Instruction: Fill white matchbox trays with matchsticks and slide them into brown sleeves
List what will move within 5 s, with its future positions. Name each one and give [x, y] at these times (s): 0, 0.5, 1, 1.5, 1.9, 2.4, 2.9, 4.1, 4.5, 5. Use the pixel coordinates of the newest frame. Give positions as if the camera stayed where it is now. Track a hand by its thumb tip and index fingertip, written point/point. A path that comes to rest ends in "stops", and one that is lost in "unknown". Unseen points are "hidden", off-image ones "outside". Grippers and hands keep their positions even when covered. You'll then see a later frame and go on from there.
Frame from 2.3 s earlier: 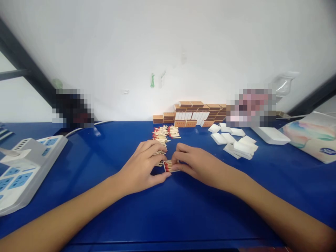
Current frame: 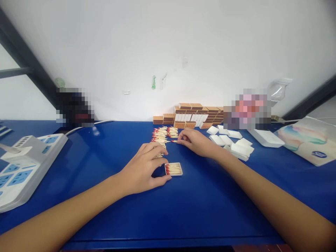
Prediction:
white matchbox tray: [174, 169] [173, 169] [171, 164] [171, 164] [171, 165] [173, 167] [173, 169] [173, 168] [173, 168] [168, 163]
red-tipped matchstick: [175, 141] [176, 143] [176, 145] [175, 188] [174, 188] hidden hidden hidden hidden hidden
red-tipped matchstick: hidden hidden hidden [176, 154] [176, 154] [176, 154] [172, 152] [171, 155] [168, 155] hidden
left hand: [171, 177]/[170, 166] [170, 177]/[168, 166] [169, 171]/[166, 162] [168, 170]/[166, 162] [168, 172]/[166, 163] [170, 176]/[168, 166] [170, 176]/[168, 166] [170, 176]/[168, 165] [170, 175]/[169, 165] [169, 168]/[166, 160]
right hand: [177, 141]/[181, 143] [180, 141]/[181, 144] [182, 144]/[182, 147] [174, 169]/[184, 170] [177, 187]/[182, 191] [178, 156]/[177, 156] [177, 152]/[179, 155] [174, 153]/[176, 156] [169, 153]/[169, 155] [174, 160]/[175, 162]

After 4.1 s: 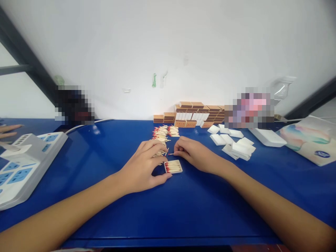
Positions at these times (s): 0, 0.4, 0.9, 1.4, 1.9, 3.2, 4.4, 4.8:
white matchbox tray: [173, 167] [174, 166] [168, 161] [174, 168] [174, 168] [173, 165] [172, 161] [170, 164]
red-tipped matchstick: hidden hidden hidden hidden [176, 138] [178, 144] [175, 154] [170, 162]
left hand: [171, 174]/[168, 164] [171, 173]/[170, 163] [169, 166]/[167, 158] [171, 175]/[169, 165] [172, 175]/[169, 165] [170, 171]/[168, 162] stops
right hand: [175, 151]/[176, 154] [170, 151]/[170, 153] [174, 158]/[175, 161] [180, 138]/[180, 136] [180, 137]/[181, 139] [182, 142]/[184, 145] [182, 152]/[183, 157] [176, 161]/[176, 165]

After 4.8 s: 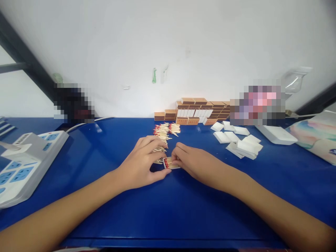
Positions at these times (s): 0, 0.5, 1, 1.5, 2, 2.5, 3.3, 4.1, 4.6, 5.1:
white matchbox tray: [171, 163] [171, 163] [174, 165] [173, 165] [172, 164] [171, 161] [165, 140] [165, 142] [167, 142] [163, 158]
brown matchbox sleeve: hidden hidden hidden hidden hidden [234, 105] [179, 131] [179, 135] [179, 138] [170, 153]
left hand: [170, 169]/[167, 161] [169, 170]/[167, 162] [171, 173]/[168, 163] [170, 174]/[168, 164] [170, 172]/[167, 161] [170, 169]/[167, 157] [162, 148]/[158, 138] [163, 150]/[159, 139] [163, 151]/[161, 139] [169, 169]/[166, 144]
right hand: [177, 160]/[177, 164] [174, 164]/[181, 167] [177, 161]/[183, 163] [245, 114]/[260, 110] [259, 100]/[261, 100] [225, 106]/[231, 110] [179, 137]/[184, 129] [185, 130]/[186, 141] [184, 133]/[187, 144] [173, 154]/[167, 140]

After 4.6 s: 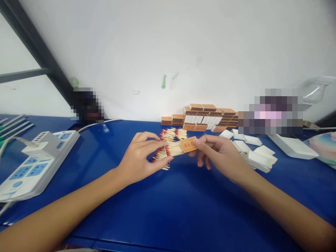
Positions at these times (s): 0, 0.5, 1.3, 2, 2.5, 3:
white matchbox tray: [175, 148] [171, 164] hidden hidden hidden hidden
brown matchbox sleeve: [189, 145] [178, 161] [177, 149] [166, 115] [166, 116] [167, 118]
left hand: [171, 157]/[169, 145] [176, 176]/[174, 150] [172, 158]/[170, 145] [164, 119]/[162, 118] [166, 116]/[165, 110] [172, 142]/[170, 142]
right hand: [193, 140]/[196, 151] [181, 161]/[174, 146] [191, 153]/[184, 139] [194, 147]/[196, 147] [196, 145]/[202, 146] [212, 139]/[217, 138]

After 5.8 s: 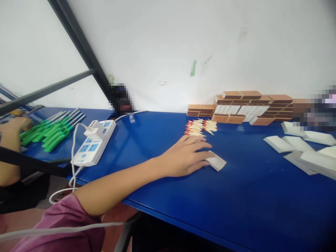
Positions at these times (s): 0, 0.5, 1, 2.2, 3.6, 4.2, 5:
white matchbox tray: [216, 162] [217, 162] [214, 160] [208, 154] [210, 154] [208, 155] [207, 155]
small bunch of matchsticks: hidden hidden hidden [209, 129] [208, 155] stops
left hand: [208, 162]/[214, 155] [211, 166]/[224, 153] [207, 163]/[207, 144] [205, 158]/[205, 148] [208, 161]/[205, 149] [207, 161]/[205, 150] [208, 163]/[206, 153]

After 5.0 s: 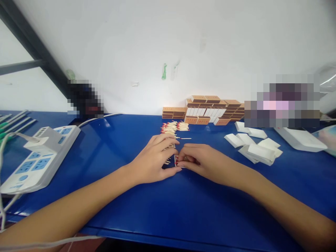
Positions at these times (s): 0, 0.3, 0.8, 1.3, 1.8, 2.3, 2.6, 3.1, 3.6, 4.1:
small bunch of matchsticks: hidden hidden hidden hidden [182, 127] [182, 133] [183, 136] [187, 139] [180, 155] [180, 158]
right hand: [179, 163]/[184, 167] [180, 163]/[185, 166] [181, 159]/[188, 161] [191, 133]/[190, 131] [184, 137]/[182, 129] [184, 135]/[187, 136] [186, 136]/[190, 138] [189, 138]/[193, 141] [185, 155]/[188, 158] [191, 156]/[193, 159]

